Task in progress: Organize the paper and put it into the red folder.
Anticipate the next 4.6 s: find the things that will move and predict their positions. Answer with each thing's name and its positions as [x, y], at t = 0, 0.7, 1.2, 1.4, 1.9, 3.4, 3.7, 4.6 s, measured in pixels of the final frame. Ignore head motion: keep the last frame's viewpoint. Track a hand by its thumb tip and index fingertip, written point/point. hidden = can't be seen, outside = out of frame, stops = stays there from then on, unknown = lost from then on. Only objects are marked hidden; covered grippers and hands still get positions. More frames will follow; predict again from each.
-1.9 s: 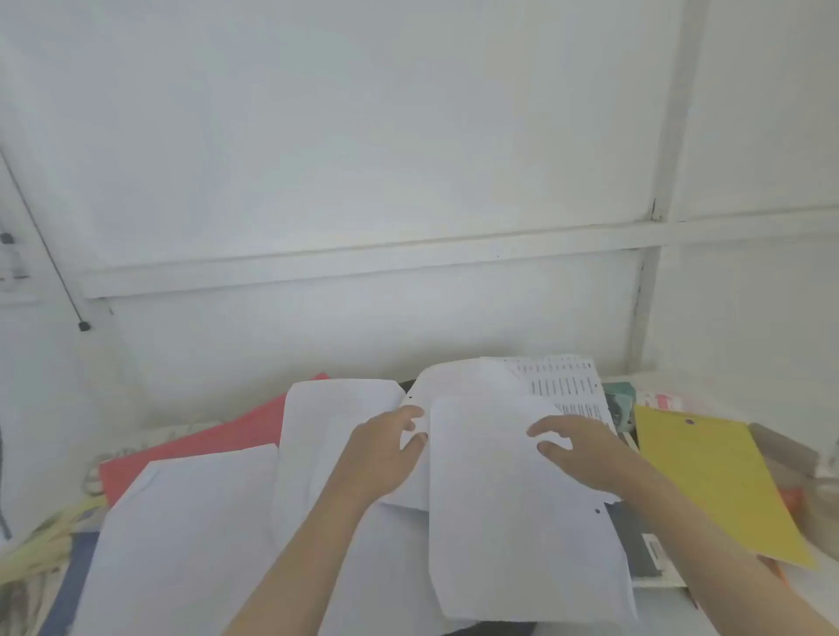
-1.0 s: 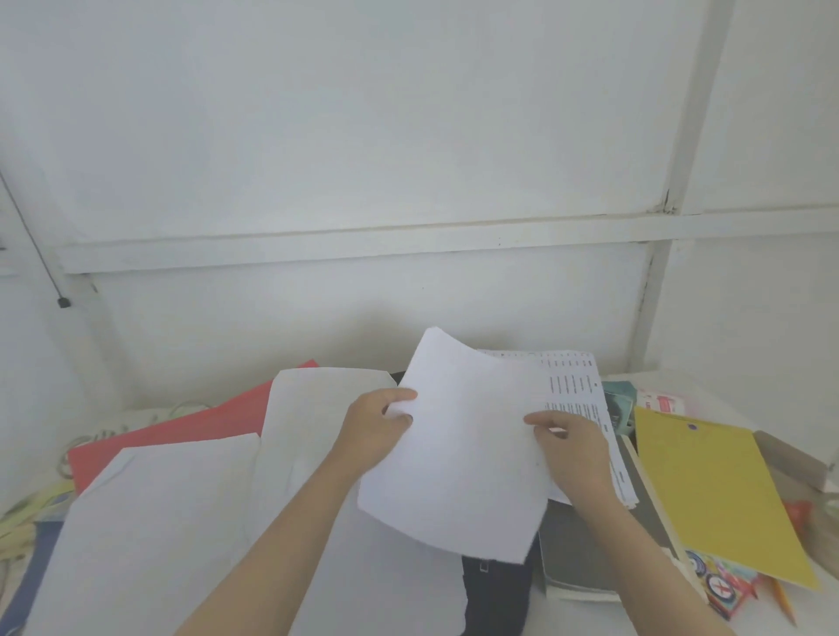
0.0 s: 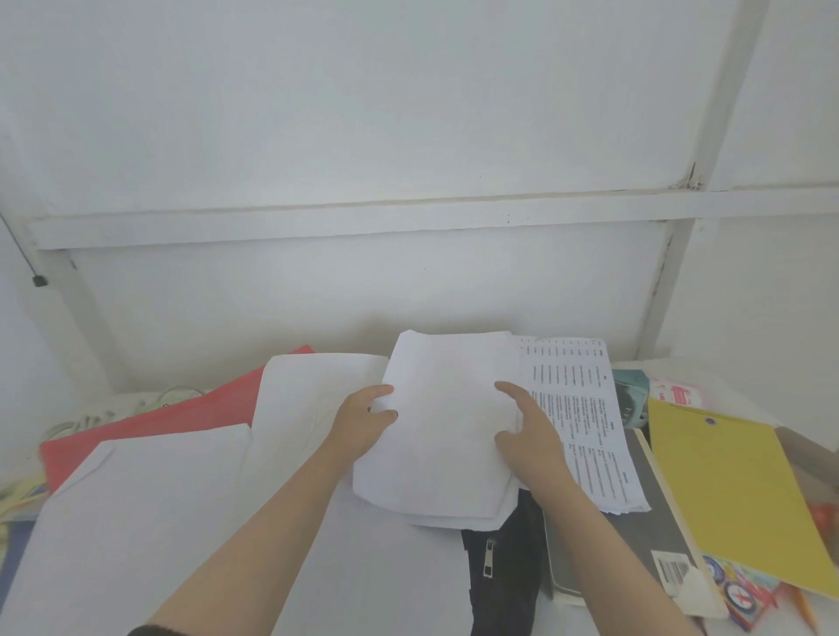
stack of blank white paper: [442, 428] [432, 483] [361, 516] [368, 513] [365, 530] [321, 456] [325, 468] [227, 497]
left hand: [392, 411]/[392, 385] [370, 484]/[388, 466] [290, 483]/[303, 448] [294, 511]/[306, 475] [296, 515]/[298, 497] [259, 470]/[258, 439] [259, 475]/[270, 439] [136, 505]/[151, 456]
right hand: [509, 433]/[492, 380] [479, 428]/[461, 373] [439, 485]/[418, 454] [439, 522]/[424, 487] [433, 527]/[418, 495] [384, 464]/[368, 443] [377, 464]/[365, 448] [317, 480]/[300, 474]

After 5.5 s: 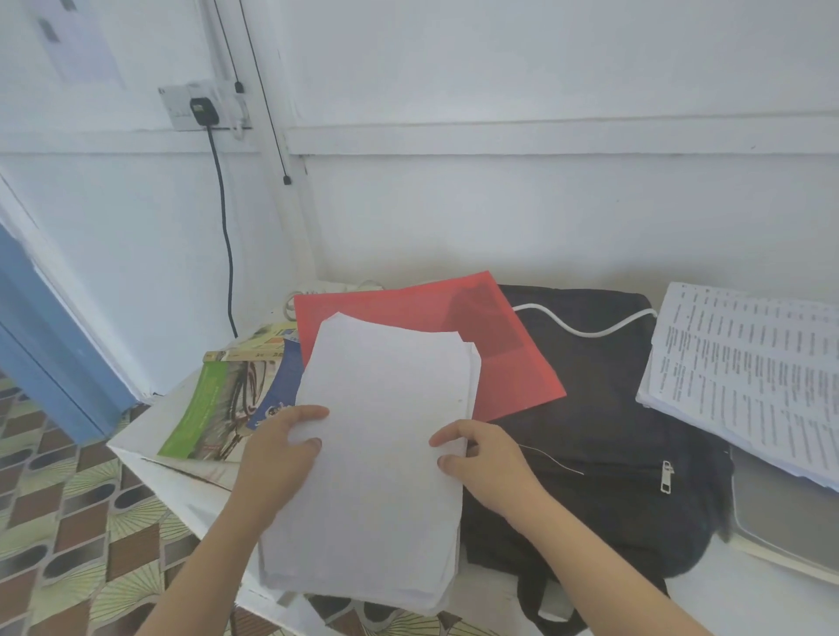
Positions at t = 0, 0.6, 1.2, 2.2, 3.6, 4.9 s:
stack of blank white paper: [375, 456] [471, 361] [526, 316] [533, 332] [574, 361] [639, 397]
red plastic envelope folder: [439, 321] [439, 321] [439, 321] [439, 321] [407, 363] [443, 369]
left hand: [312, 439]/[330, 407] [375, 388]/[426, 345] [460, 375]/[499, 361] [469, 401]/[497, 384] [397, 443]/[393, 379] [478, 491]/[469, 425]
right hand: [442, 456]/[427, 444] [539, 377]/[509, 349] [562, 380]/[547, 351] [572, 405]/[558, 374] [598, 397]/[598, 364] [677, 439]/[665, 400]

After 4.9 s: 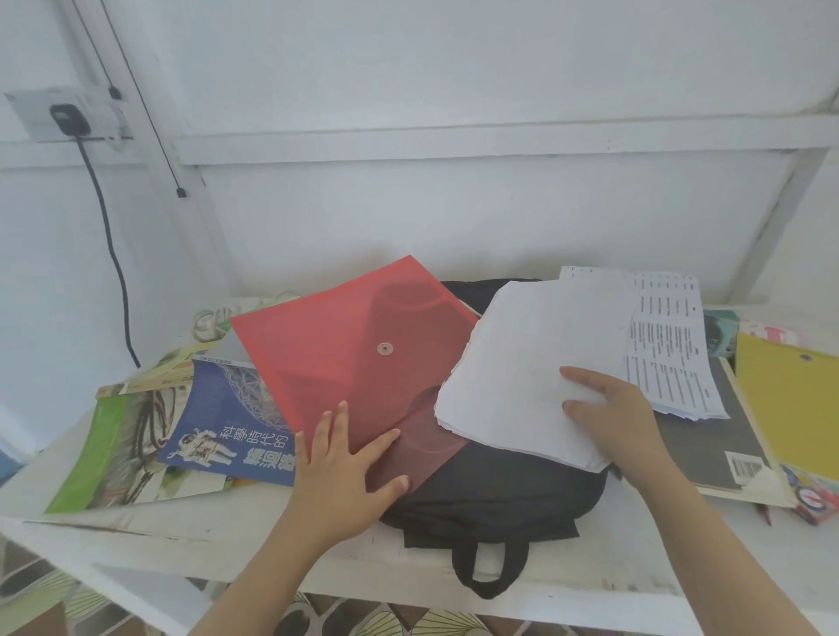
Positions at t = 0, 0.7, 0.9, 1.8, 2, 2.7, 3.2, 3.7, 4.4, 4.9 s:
stack of blank white paper: [540, 367] [539, 370] [538, 371] [552, 382] [561, 400] [530, 377] [504, 381] [490, 389] [444, 367] [423, 357]
red plastic envelope folder: [364, 367] [365, 366] [366, 366] [391, 317] [397, 309] [406, 332] [399, 343] [392, 343] [432, 367] [425, 363]
left hand: [406, 477]/[396, 418] [408, 476]/[389, 414] [404, 472]/[380, 402] [431, 402]/[395, 327] [438, 394]/[399, 321] [463, 462]/[423, 353] [447, 452]/[427, 377] [450, 462]/[417, 377] [470, 501]/[441, 387] [469, 503]/[435, 383]
right hand: [572, 399]/[560, 367] [566, 406]/[557, 373] [565, 406]/[557, 373] [591, 407]/[584, 378] [598, 426]/[585, 401] [564, 404]/[553, 371] [565, 388]/[547, 362] [556, 410]/[534, 380] [498, 391]/[488, 358] [486, 394]/[486, 370]

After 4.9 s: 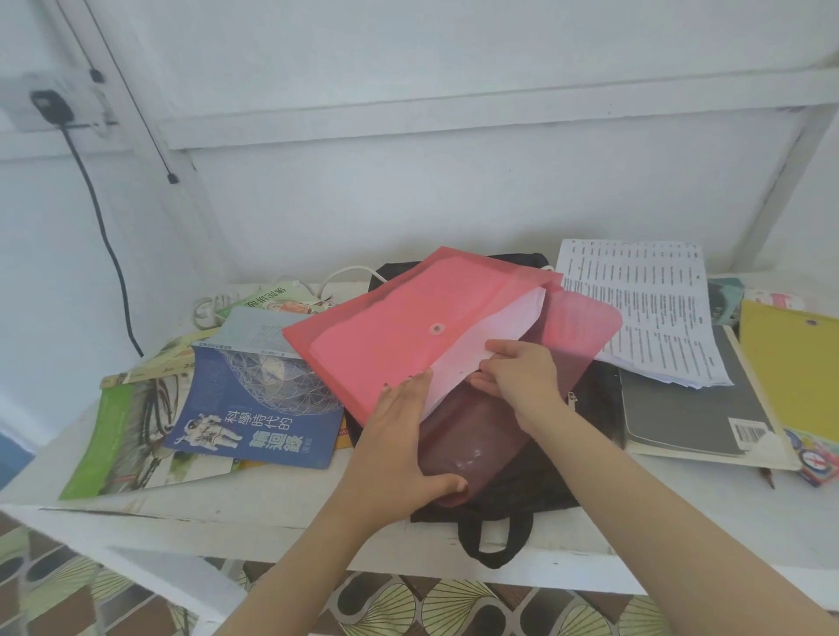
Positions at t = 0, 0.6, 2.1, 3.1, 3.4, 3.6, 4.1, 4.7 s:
stack of printed paper: [640, 308] [640, 308] [640, 303] [622, 343] [598, 364] [578, 384] [586, 381] [592, 375]
left hand: [472, 476]/[434, 359] [437, 409]/[448, 387] [503, 398]/[490, 359] [503, 330]/[487, 277] [483, 386]/[514, 339] [472, 391]/[501, 343] [408, 377]/[377, 358] [469, 453]/[461, 420]
right hand: [487, 369]/[486, 346] [514, 353]/[501, 337] [662, 343]/[666, 304] [653, 401]/[635, 338] [639, 406]/[626, 347] [617, 408]/[608, 350] [638, 402]/[637, 352] [645, 380]/[639, 334]

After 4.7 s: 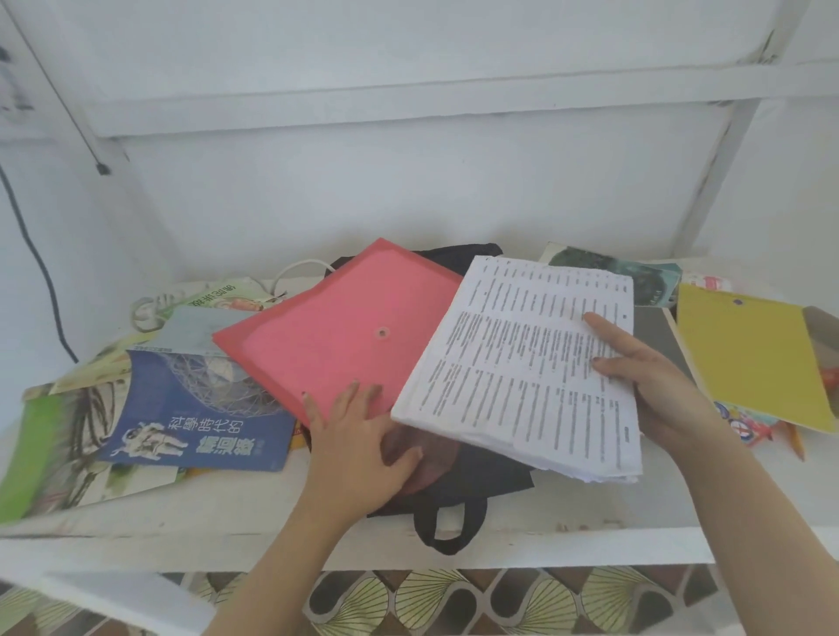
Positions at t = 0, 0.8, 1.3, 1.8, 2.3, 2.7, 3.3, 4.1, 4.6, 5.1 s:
red plastic envelope folder: [354, 338] [357, 336] [355, 339] [359, 334] [368, 329] [374, 325] [360, 320] [371, 320] [380, 334] [391, 354]
stack of printed paper: [531, 361] [564, 413] [565, 415] [579, 421] [589, 441] [506, 359] [461, 352] [425, 353] [391, 342] [389, 346]
left hand: [423, 445]/[417, 412] [396, 453]/[384, 436] [379, 463]/[372, 451] [388, 446]/[359, 363] [410, 442]/[373, 343] [422, 430]/[381, 350] [420, 448]/[393, 350] [420, 461]/[388, 352] [436, 468]/[412, 364] [393, 441]/[389, 382]
right hand: [590, 362]/[583, 318] [629, 416]/[600, 381] [628, 420]/[600, 384] [624, 427]/[594, 385] [629, 403]/[575, 371] [563, 348]/[540, 316] [506, 361]/[507, 324] [468, 367]/[451, 337] [454, 360]/[442, 334] [526, 401]/[480, 385]

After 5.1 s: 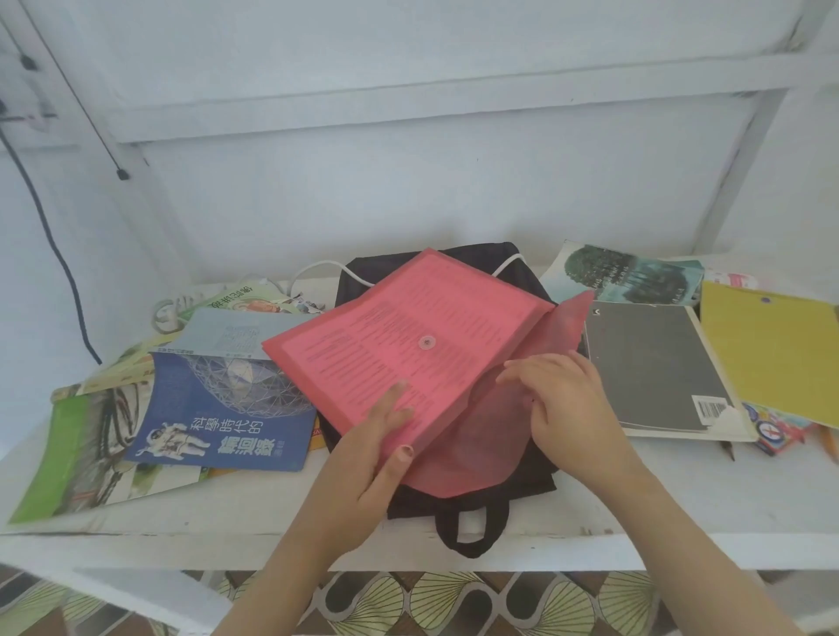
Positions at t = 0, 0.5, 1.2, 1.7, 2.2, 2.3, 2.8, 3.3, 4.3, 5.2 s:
red plastic envelope folder: [417, 357] [402, 365] [406, 359] [407, 365] [380, 392] stops
stack of printed paper: [409, 348] [394, 352] [394, 342] [392, 349] [365, 372] stops
left hand: [414, 443]/[408, 383] [400, 465]/[364, 399] [417, 419]/[410, 384] [411, 435]/[417, 393] [366, 481]/[397, 438] [375, 469]/[393, 433] [396, 445]/[396, 422] [398, 452]/[399, 414] [403, 460]/[395, 435] [403, 458]/[397, 426]
right hand: [546, 402]/[499, 386] [487, 353]/[482, 339] [467, 379]/[456, 353] [438, 421]/[450, 388] [408, 377]/[412, 389] [395, 372]/[402, 379] [374, 386]/[372, 380] [418, 371]/[415, 370] [375, 387]/[376, 383] [429, 400]/[420, 404]

